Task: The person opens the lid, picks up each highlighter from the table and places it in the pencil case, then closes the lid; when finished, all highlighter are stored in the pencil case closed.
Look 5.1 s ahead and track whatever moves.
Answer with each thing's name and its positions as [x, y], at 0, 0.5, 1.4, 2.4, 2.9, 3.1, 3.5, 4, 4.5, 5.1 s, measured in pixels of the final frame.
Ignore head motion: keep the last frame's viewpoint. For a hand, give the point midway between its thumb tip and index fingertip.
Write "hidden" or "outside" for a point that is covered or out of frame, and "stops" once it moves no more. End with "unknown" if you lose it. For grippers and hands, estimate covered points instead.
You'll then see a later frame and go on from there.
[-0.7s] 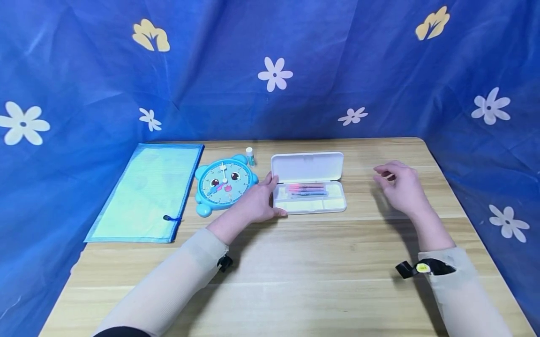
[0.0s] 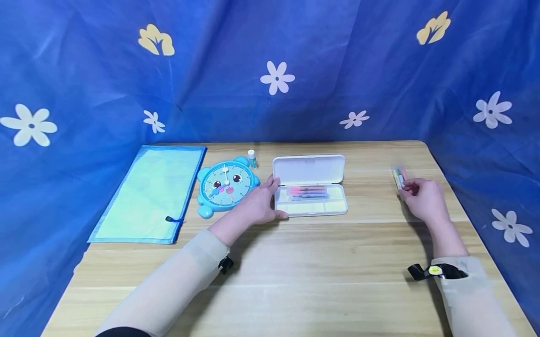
yellow highlighter: [397, 181] [396, 185] [384, 174] [313, 188] [299, 202] [298, 205] [299, 209] stops
right hand: [389, 188] [385, 192] [380, 181] [317, 193] [301, 203] [299, 205] [297, 210] [300, 205] [327, 191] [376, 179]

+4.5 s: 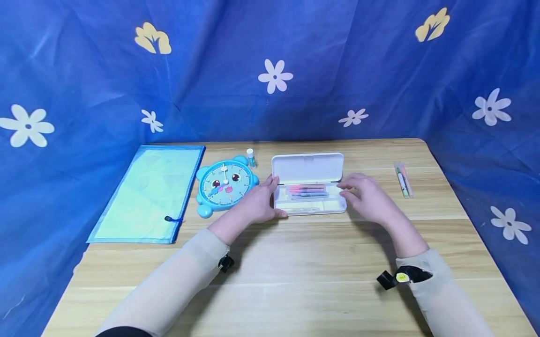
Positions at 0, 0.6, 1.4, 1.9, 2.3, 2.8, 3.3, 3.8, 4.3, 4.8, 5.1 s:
green highlighter: [402, 181] [400, 181] [398, 181] [386, 177] [370, 170] [333, 173] [307, 182] [297, 201] [298, 205] stops
right hand: [326, 190] [375, 177] [388, 191] [385, 185] [367, 177] [333, 176] [309, 185] [298, 200] [297, 205] [300, 204] [310, 197]

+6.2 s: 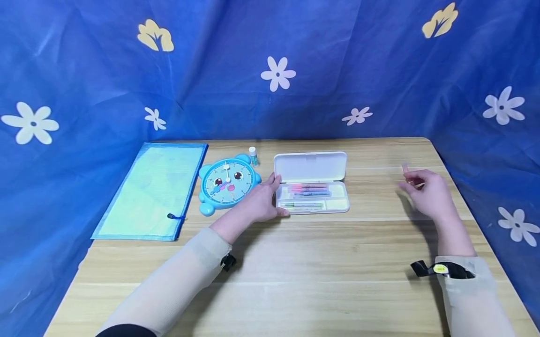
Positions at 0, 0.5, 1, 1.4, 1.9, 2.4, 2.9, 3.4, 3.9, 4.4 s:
peach-pink highlighter: [407, 173] [408, 178] [404, 177] [401, 173] [378, 169] [346, 175] [313, 190] [302, 197] stops
right hand: [390, 179] [397, 188] [401, 185] [401, 177] [380, 172] [347, 177] [315, 191] [300, 198] stops

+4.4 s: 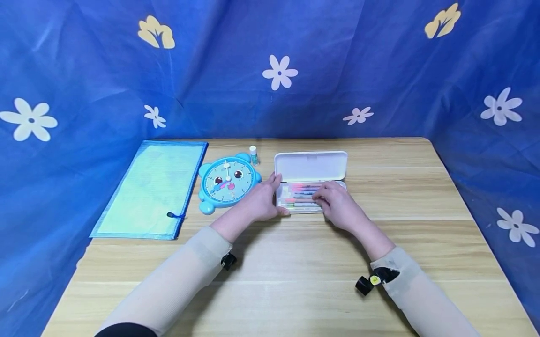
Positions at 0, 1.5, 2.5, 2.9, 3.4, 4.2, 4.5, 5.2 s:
white pencil case: [312, 183] [312, 183] [311, 183] [312, 185] [312, 189] [313, 195] stops
left hand: [271, 192] [270, 193] [266, 187] [268, 189] [270, 180] [266, 179] [268, 184] [272, 195]
right hand: [301, 199] [333, 154] [329, 161] [329, 163] [332, 167] [332, 177] [330, 182] [327, 193]

